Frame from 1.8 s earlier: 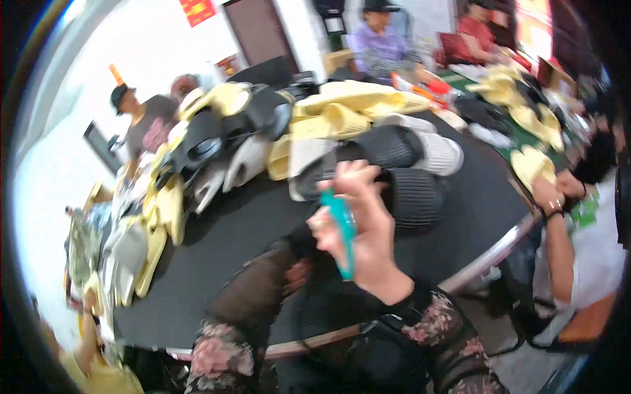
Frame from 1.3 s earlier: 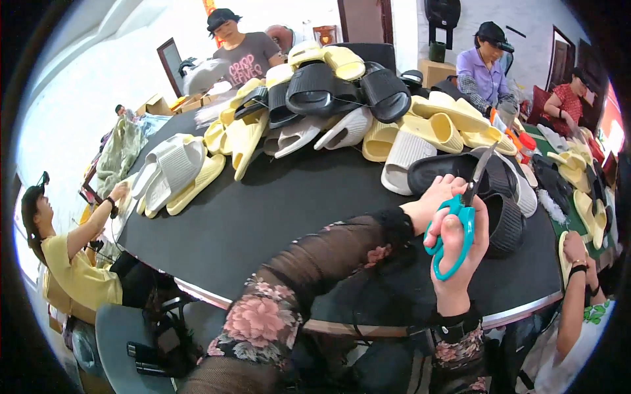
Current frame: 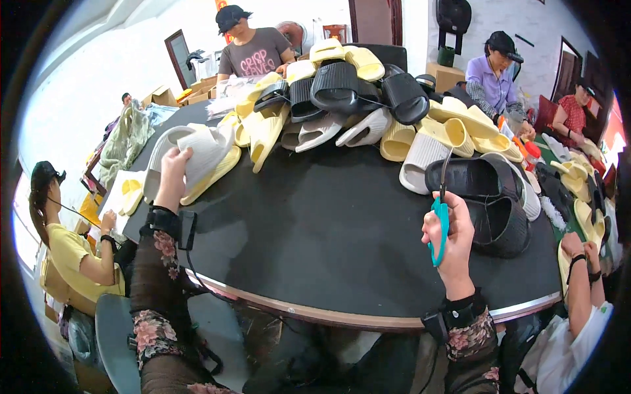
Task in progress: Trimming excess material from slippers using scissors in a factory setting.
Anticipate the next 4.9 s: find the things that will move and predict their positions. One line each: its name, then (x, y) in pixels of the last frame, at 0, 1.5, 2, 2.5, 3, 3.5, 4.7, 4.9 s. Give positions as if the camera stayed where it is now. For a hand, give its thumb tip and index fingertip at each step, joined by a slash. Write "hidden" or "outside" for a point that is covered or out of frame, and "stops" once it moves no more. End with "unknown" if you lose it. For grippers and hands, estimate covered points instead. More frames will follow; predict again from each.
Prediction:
teal-handled scissors: (441, 209) (425, 218) (413, 210) (411, 213) (406, 209) (418, 208) (381, 232) (382, 231)
pair of light gray ribbed slippers: (187, 158) (320, 237) (376, 232) (409, 229) (373, 214) (347, 168) stops
left hand: (186, 149)/(189, 146) (275, 239)/(272, 205) (309, 216)/(315, 200) (355, 215)/(365, 198) (340, 203)/(346, 183) (323, 186)/(323, 158) (310, 180)/(305, 150) (314, 183)/(309, 153)
right hand: (427, 216)/(436, 196) (415, 219)/(428, 196) (403, 216)/(417, 195) (402, 221)/(414, 198) (393, 215)/(402, 192) (401, 219)/(414, 193) (378, 247)/(386, 223) (379, 245)/(387, 222)

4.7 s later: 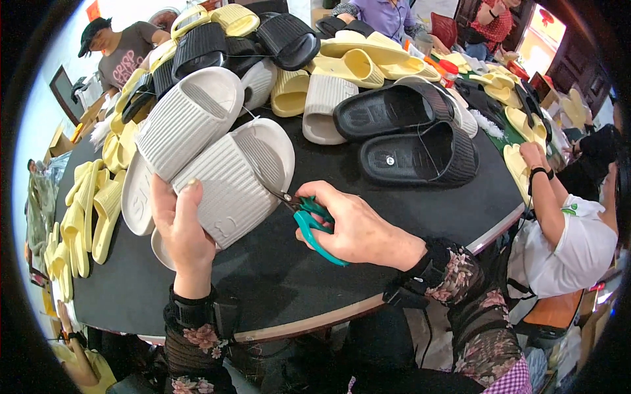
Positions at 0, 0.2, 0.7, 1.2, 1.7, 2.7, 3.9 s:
teal-handled scissors: (303, 212) (304, 210) (307, 206) (307, 203) (307, 199) (315, 189) (321, 181)
pair of light gray ribbed slippers: (205, 163) (210, 162) (217, 163) (220, 164) (222, 160) (234, 164) (235, 162)
left hand: (189, 186)/(174, 148) (196, 187)/(180, 149) (207, 190)/(191, 151) (213, 192)/(194, 153) (217, 196)/(194, 154) (233, 203)/(220, 161) (238, 213)/(230, 169)
right hand: (306, 231)/(305, 198) (306, 229)/(305, 195) (307, 224)/(307, 193) (305, 222)/(309, 191) (306, 220)/(309, 187) (310, 208)/(316, 173) (311, 204)/(320, 164)

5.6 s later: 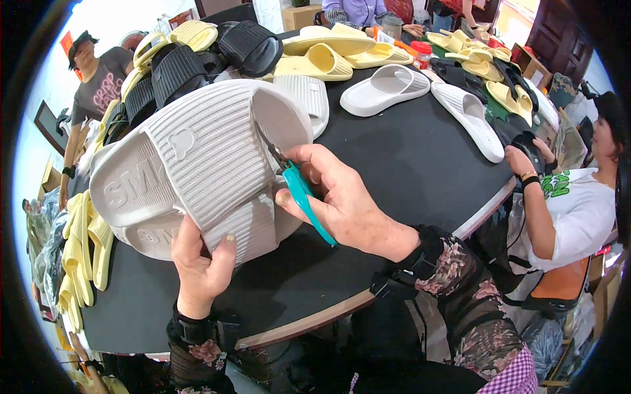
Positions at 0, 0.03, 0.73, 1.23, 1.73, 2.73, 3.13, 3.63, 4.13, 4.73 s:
teal-handled scissors: (292, 177) (291, 178) (294, 173) (293, 172) (300, 168) (308, 167) (364, 205) (520, 206) (357, 231) (329, 224)
pair of light gray ribbed slippers: hidden hidden (206, 176) (206, 176) (210, 175) (205, 194) (239, 182) (414, 122) stops
pair of light gray ribbed slippers: (112, 196) (112, 196) (112, 196) (112, 196) (112, 196) (112, 196) (112, 196) (112, 196) (135, 191) (232, 240)
right hand: (280, 197)/(284, 162) (280, 197)/(284, 162) (278, 191)/(284, 155) (279, 189)/(284, 155) (283, 184)/(288, 157) (292, 182)/(295, 154) (354, 219)/(346, 181) (514, 235)/(501, 170) (341, 272)/(337, 209) (318, 252)/(308, 198)

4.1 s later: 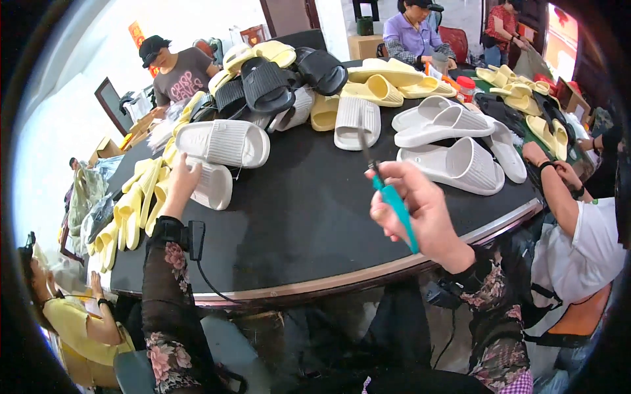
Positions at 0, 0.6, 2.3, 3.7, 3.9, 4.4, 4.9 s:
teal-handled scissors: (385, 187) (368, 182) (385, 245) (381, 229) (370, 226) (346, 229) (362, 226)
pair of light gray ribbed slippers: (217, 161) (294, 199) (312, 218) stops
thin white plastic scrap: hidden hidden (328, 213) (191, 304) (202, 306) hidden hidden
left hand: (198, 162)/(186, 150) (277, 182)/(279, 173) (320, 216)/(325, 219) (184, 296)/(189, 290) (201, 309)/(205, 307) (216, 326)/(212, 317) (257, 236)/(253, 220)
right hand: (370, 213)/(374, 173) (358, 198)/(357, 164) (381, 262)/(373, 244) (375, 241)/(369, 222) (364, 236)/(361, 218) (340, 247)/(336, 218) (356, 242)/(348, 217)

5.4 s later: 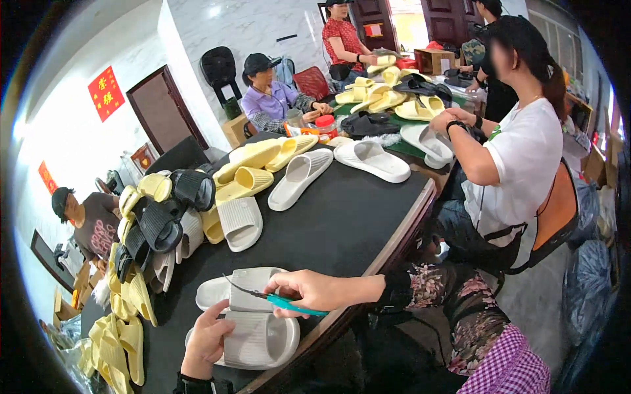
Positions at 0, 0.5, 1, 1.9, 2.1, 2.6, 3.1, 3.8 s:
teal-handled scissors: (276, 299) (257, 279) (237, 292) (249, 291) (252, 293) (251, 293) (250, 292) (250, 288)
pair of light gray ribbed slippers: (246, 317) (230, 306) (200, 301) (172, 292) (175, 292) (186, 288) (189, 288) (195, 290)
left hand: (233, 325)/(232, 304) (221, 303)/(217, 283) (189, 308)/(181, 290) (178, 316)/(153, 298) (181, 316)/(155, 298) (194, 316)/(167, 295) (199, 315)/(171, 294) (207, 319)/(179, 296)
right hand: (274, 314)/(263, 298) (259, 296)/(250, 278) (238, 302)/(225, 279) (253, 303)/(244, 283) (258, 306)/(247, 285) (255, 304)/(247, 286) stops

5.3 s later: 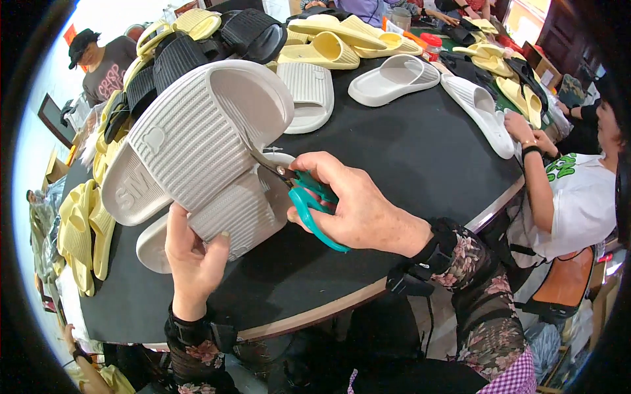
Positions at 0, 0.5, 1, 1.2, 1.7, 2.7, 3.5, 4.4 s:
teal-handled scissors: (301, 188) (304, 185) (305, 180) (306, 180) (311, 175) (317, 169) (329, 164) (331, 156)
pair of light gray ribbed slippers: (205, 167) (211, 165) (211, 165) (211, 164) (215, 165) (215, 164) (210, 169) (222, 177)
left hand: (216, 240)/(196, 185) (217, 238)/(199, 184) (221, 243)/(204, 191) (221, 241)/(203, 191) (226, 247)/(212, 199) (229, 248)/(216, 201) (232, 244)/(208, 196) (218, 216)/(205, 168)
right hand: (298, 209)/(297, 170) (300, 209)/(301, 167) (302, 204)/(303, 157) (303, 205)/(301, 161) (301, 207)/(306, 149) (304, 199)/(312, 143) (309, 185)/(318, 138) (314, 171)/(324, 134)

